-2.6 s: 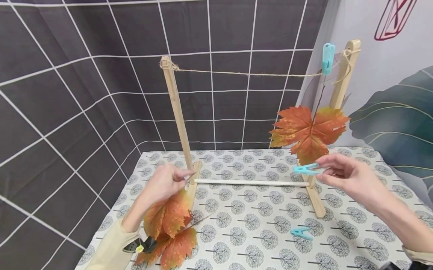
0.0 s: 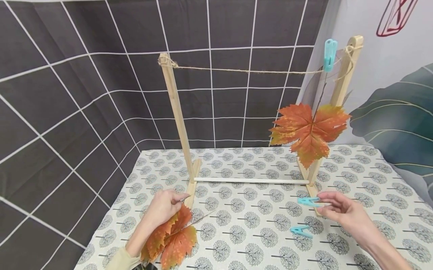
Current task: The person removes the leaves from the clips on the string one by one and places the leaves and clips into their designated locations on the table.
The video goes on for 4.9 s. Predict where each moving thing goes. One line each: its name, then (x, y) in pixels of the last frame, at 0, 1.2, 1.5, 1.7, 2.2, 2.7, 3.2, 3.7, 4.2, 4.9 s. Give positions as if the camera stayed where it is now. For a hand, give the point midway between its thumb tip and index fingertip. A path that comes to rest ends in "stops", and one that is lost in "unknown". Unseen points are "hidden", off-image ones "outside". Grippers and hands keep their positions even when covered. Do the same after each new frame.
light blue clothespin: (311, 202) (310, 213) (310, 216) (309, 218) (310, 219) (310, 221) stops
left hand: (187, 201) (192, 207) (192, 208) (193, 209) (196, 213) (197, 215) (197, 216) (197, 218) (197, 211) (214, 193)
right hand: (320, 205) (321, 217) (322, 218) (322, 220) (321, 221) (321, 223) (321, 223) (320, 223) (320, 223) (329, 213)

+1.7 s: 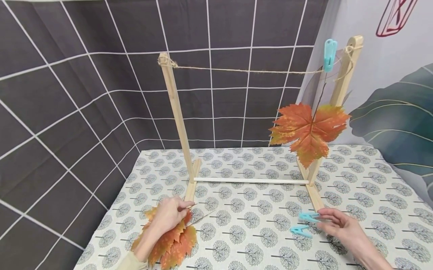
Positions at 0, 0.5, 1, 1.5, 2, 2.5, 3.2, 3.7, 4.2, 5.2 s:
left hand: (193, 209) (195, 213) (196, 215) (196, 216) (197, 218) (197, 211) (214, 193) (224, 177) (232, 167) (260, 137)
right hand: (321, 220) (321, 221) (321, 223) (320, 223) (320, 223) (320, 223) (329, 213) (341, 184) (352, 162) (364, 98)

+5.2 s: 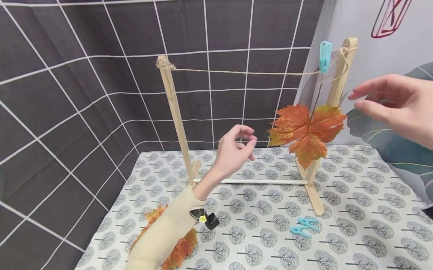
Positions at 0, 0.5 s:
left hand: (259, 137) (276, 121)
right hand: (360, 98) (355, 74)

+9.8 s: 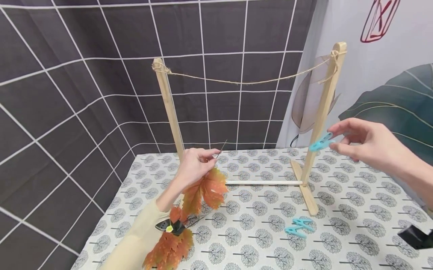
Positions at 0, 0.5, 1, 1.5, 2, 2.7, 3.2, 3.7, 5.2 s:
orange maple leaf: (204, 191) (191, 199) (177, 208) (170, 216) (165, 225) (163, 231) (166, 235) (167, 239) (168, 242)
light blue clothespin: (323, 143) (323, 155) (320, 163) (316, 175) (313, 189) (311, 204) (310, 211) (307, 219) (300, 237)
left hand: (221, 156) (210, 163) (199, 171) (194, 177) (189, 186) (189, 194) (192, 197) (194, 202) (196, 205)
right hand: (336, 140) (337, 153) (333, 162) (330, 175) (327, 191) (324, 206) (322, 213) (320, 220) (311, 241)

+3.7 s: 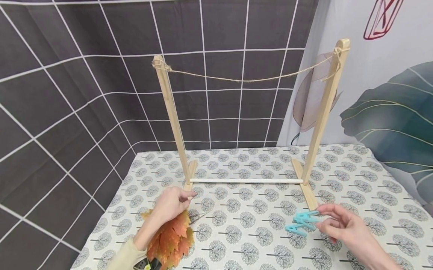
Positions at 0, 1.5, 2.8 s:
light blue clothespin: (307, 218) (301, 236) (299, 243)
right hand: (321, 219) (311, 240) (309, 247)

